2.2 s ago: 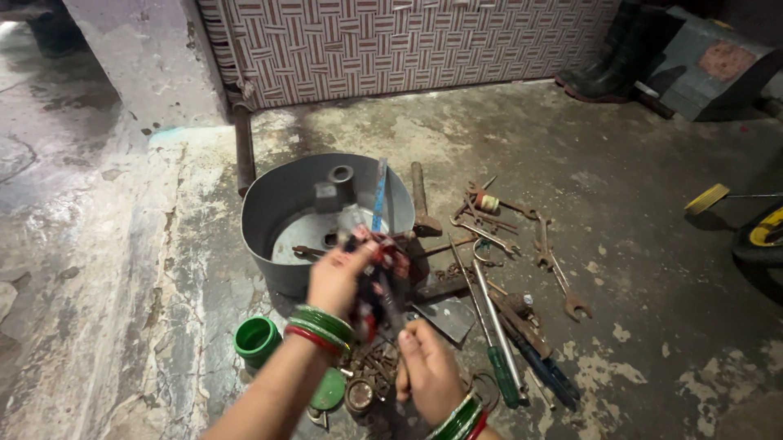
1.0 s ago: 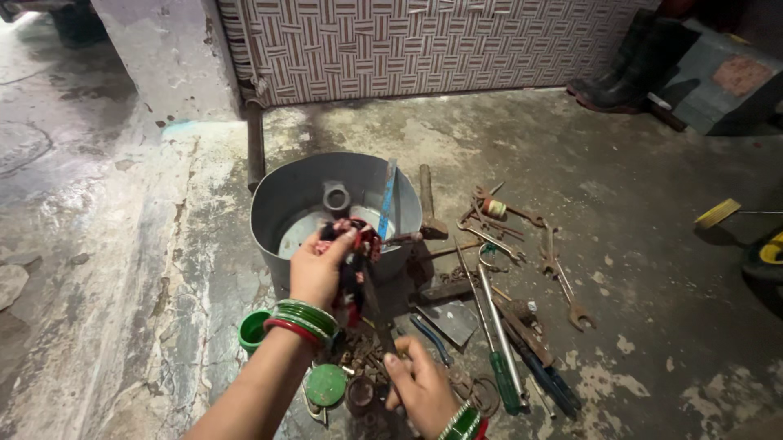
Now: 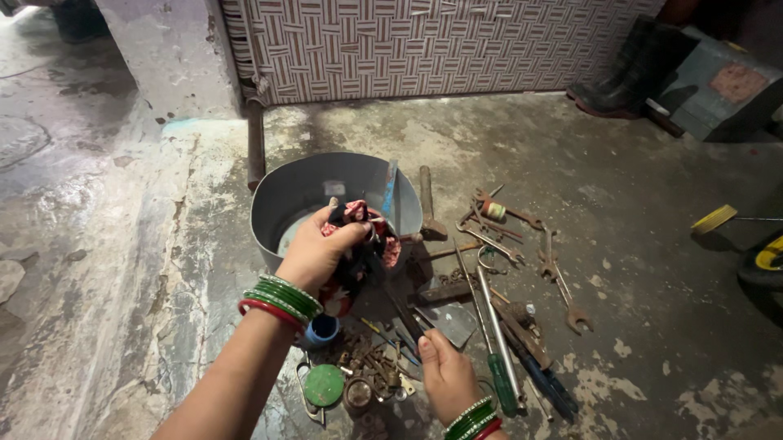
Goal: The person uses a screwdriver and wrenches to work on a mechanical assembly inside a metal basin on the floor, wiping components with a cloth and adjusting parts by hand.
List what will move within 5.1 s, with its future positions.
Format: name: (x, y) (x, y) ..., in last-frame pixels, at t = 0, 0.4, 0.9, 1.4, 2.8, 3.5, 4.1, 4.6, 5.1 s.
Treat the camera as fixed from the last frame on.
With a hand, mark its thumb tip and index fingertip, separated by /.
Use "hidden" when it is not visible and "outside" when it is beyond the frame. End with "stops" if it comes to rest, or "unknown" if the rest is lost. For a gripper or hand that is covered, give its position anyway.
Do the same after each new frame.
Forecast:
red, black and white patterned cloth: (361, 248) (351, 255) (374, 260) (385, 276) (361, 258) (343, 255) (403, 322) (355, 267) (354, 257)
long dark double-ended ring spanner: (394, 299) (389, 310) (386, 321) (396, 315) (373, 291) (361, 298) (397, 276) (368, 301) (370, 300)
left hand: (365, 226)/(368, 216) (348, 215)/(364, 215) (358, 226)/(377, 227) (365, 233)/(386, 250) (355, 225)/(364, 225) (343, 231)/(345, 228) (409, 290)/(412, 283) (349, 236)/(351, 235) (354, 235)/(358, 234)
right hand: (424, 339)/(421, 349) (417, 342)/(413, 368) (411, 350)/(418, 387) (421, 332)/(409, 379) (420, 332)/(391, 340) (407, 343)/(379, 353) (444, 312)/(414, 318) (422, 335)/(395, 343) (424, 332)/(394, 342)

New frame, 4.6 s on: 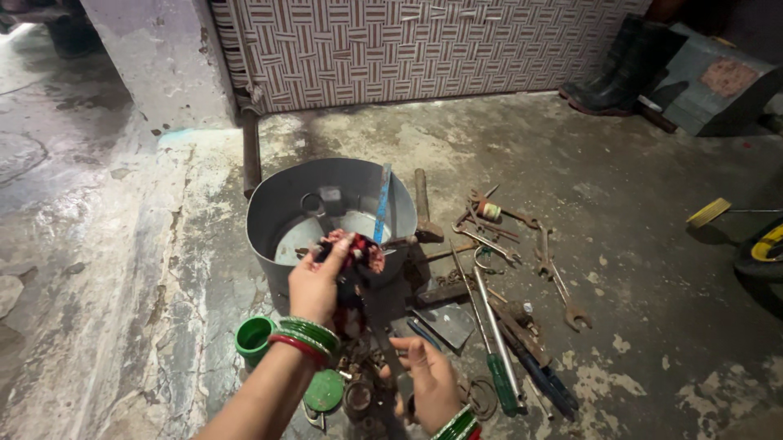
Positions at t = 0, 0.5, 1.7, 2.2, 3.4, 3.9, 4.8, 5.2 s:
red, black and white patterned cloth: (351, 271) (350, 262) (408, 305) (373, 290) (320, 255) (345, 276) (344, 287) (370, 316)
long dark double-ended ring spanner: (365, 306) (367, 304) (468, 314) (459, 324) (415, 305) (452, 310) (453, 311) (447, 313)
left hand: (344, 241)/(347, 240) (350, 240)/(354, 239) (407, 311)/(405, 291) (383, 303)/(380, 280) (280, 216)/(317, 208) (347, 286)/(356, 258) (354, 289)/(359, 268) (359, 268)/(366, 256)
right hand: (419, 338)/(392, 346) (421, 334)/(391, 345) (442, 335)/(445, 314) (443, 325)/(449, 314) (421, 325)/(423, 330) (442, 313)/(451, 307) (444, 318)/(452, 309) (437, 317)/(447, 307)

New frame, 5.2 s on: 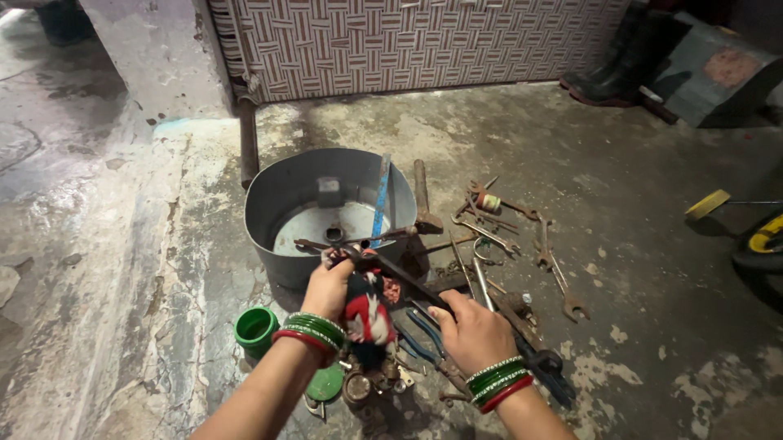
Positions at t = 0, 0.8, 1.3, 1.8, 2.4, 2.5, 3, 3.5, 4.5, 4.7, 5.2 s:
red, black and white patterned cloth: (366, 308) (375, 302) (382, 296) (402, 297) (411, 305) (413, 301) (399, 265) (407, 264) (398, 272) (412, 286) (437, 317)
long dark double-ended ring spanner: (443, 304) (434, 303) (422, 309) (411, 304) (414, 314) (419, 316) (432, 307) (433, 312) (424, 311) (425, 317) (440, 322)
left hand: (354, 260)/(362, 248) (353, 248)/(370, 249) (351, 242)/(366, 247) (400, 261)/(398, 254) (427, 290)/(425, 273) (425, 283)/(419, 272) (413, 273)/(401, 220) (421, 277)/(406, 238) (418, 274)/(403, 244) (425, 296)/(415, 250) (433, 351)/(448, 306)
right hand: (434, 308)/(443, 298) (432, 311)/(439, 298) (428, 331)/(426, 306) (408, 336)/(424, 300) (442, 292)/(435, 271) (420, 322)/(421, 290) (429, 312)/(415, 310) (428, 316)/(426, 303) (419, 316)/(411, 307) (437, 302)/(409, 310) (479, 276)/(428, 277)

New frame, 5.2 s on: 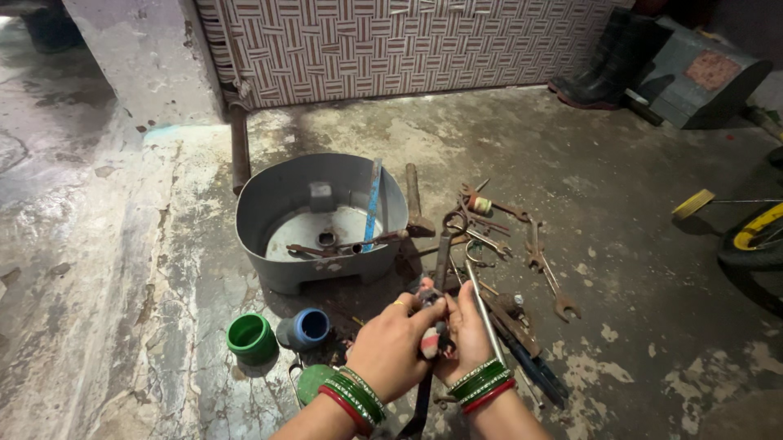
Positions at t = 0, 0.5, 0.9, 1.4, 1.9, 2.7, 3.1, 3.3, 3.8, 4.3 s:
red, black and white patterned cloth: (431, 320) (446, 363) (436, 372) (440, 386) (421, 368) (422, 381) (412, 401) (414, 400) (452, 409) (429, 391)
long dark double-ended ring spanner: (434, 325) (464, 313) (475, 314) (493, 308) (516, 304) (517, 292) (515, 305) (512, 309) (498, 315) (520, 305)
left hand: (427, 354)/(441, 308) (446, 386)/(459, 343) (434, 397)/(449, 358) (443, 420)/(440, 376) (450, 362)/(442, 340) (432, 375)/(421, 368) (443, 378)/(436, 383) (443, 378)/(441, 382) (472, 430)/(456, 402) (443, 345)/(443, 360)
right hand: (472, 278)/(422, 280) (486, 279)/(468, 269) (497, 281)/(481, 271) (516, 280)/(502, 269) (556, 283)/(540, 268) (551, 273)/(528, 267) (562, 289)/(541, 284) (553, 291)/(536, 286) (522, 289)/(501, 287) (553, 291)/(531, 284)

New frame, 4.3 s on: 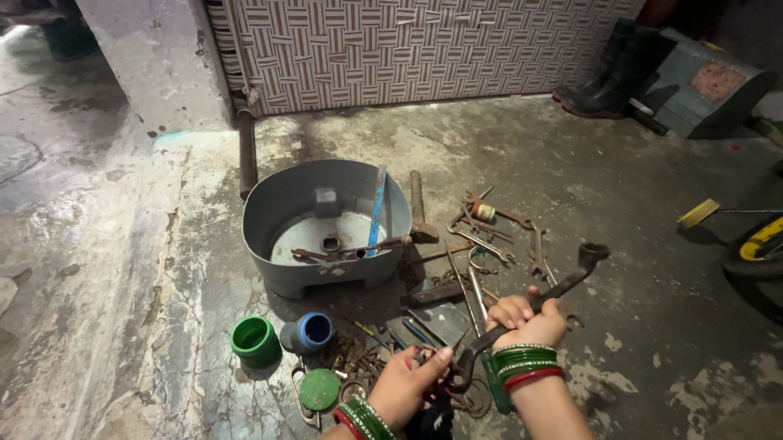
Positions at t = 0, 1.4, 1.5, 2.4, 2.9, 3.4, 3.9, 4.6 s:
red, black and white patterned cloth: (431, 398) (421, 400) (421, 400) (436, 365) (422, 383) (418, 387) (413, 388) (410, 392)
long dark double-ended ring spanner: (522, 313) (514, 308) (517, 310) (495, 318) (509, 311) (512, 310) (503, 314) (489, 310)
left hand: (445, 352)/(445, 367) (435, 342)/(440, 355) (431, 338)/(434, 353) (460, 400)/(435, 363) (451, 355)/(441, 347) (456, 351)/(452, 354) (442, 340)/(441, 354) (449, 379)/(438, 385)
right hand: (556, 299)/(534, 292) (552, 293)/(524, 292) (552, 294)/(524, 292) (502, 295)/(490, 301) (527, 284)/(509, 290) (531, 285)/(511, 291) (526, 289)/(501, 295) (508, 291)/(475, 297)

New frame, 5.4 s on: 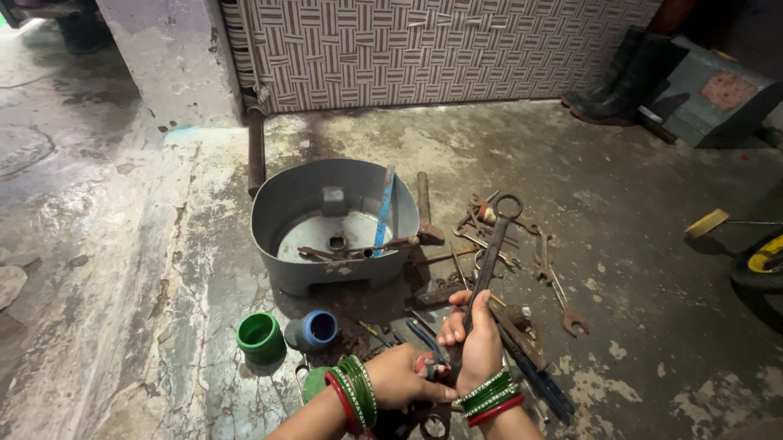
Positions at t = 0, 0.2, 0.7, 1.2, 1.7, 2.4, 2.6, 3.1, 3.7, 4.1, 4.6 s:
red, black and white patterned cloth: (418, 389) (399, 398) (380, 363) (337, 310) (361, 326) (374, 349) (373, 347) (368, 345) (383, 339) (397, 339) (422, 357)
long dark double-ended ring spanner: (472, 308) (471, 310) (413, 326) (350, 293) (371, 275) (384, 242) (386, 242) (380, 247) (365, 244) stops
left hand: (451, 398)/(423, 394) (442, 393)/(421, 391) (409, 310)/(409, 322) (336, 259)/(342, 269) (363, 271)/(366, 286) (388, 298)/(389, 307) (385, 295)/(388, 301) (383, 294)/(386, 300) (390, 288)/(392, 294) (405, 290)/(405, 297) (416, 298)/(423, 317)
right hand: (490, 292)/(455, 302) (489, 289)/(454, 298) (421, 313)/(396, 339) (386, 340)/(373, 338) (409, 316)/(402, 293) (402, 269)/(398, 250) (400, 267)/(398, 248) (397, 258)/(402, 245) (395, 295)/(398, 273) (411, 296)/(410, 276) (447, 339)/(462, 316)

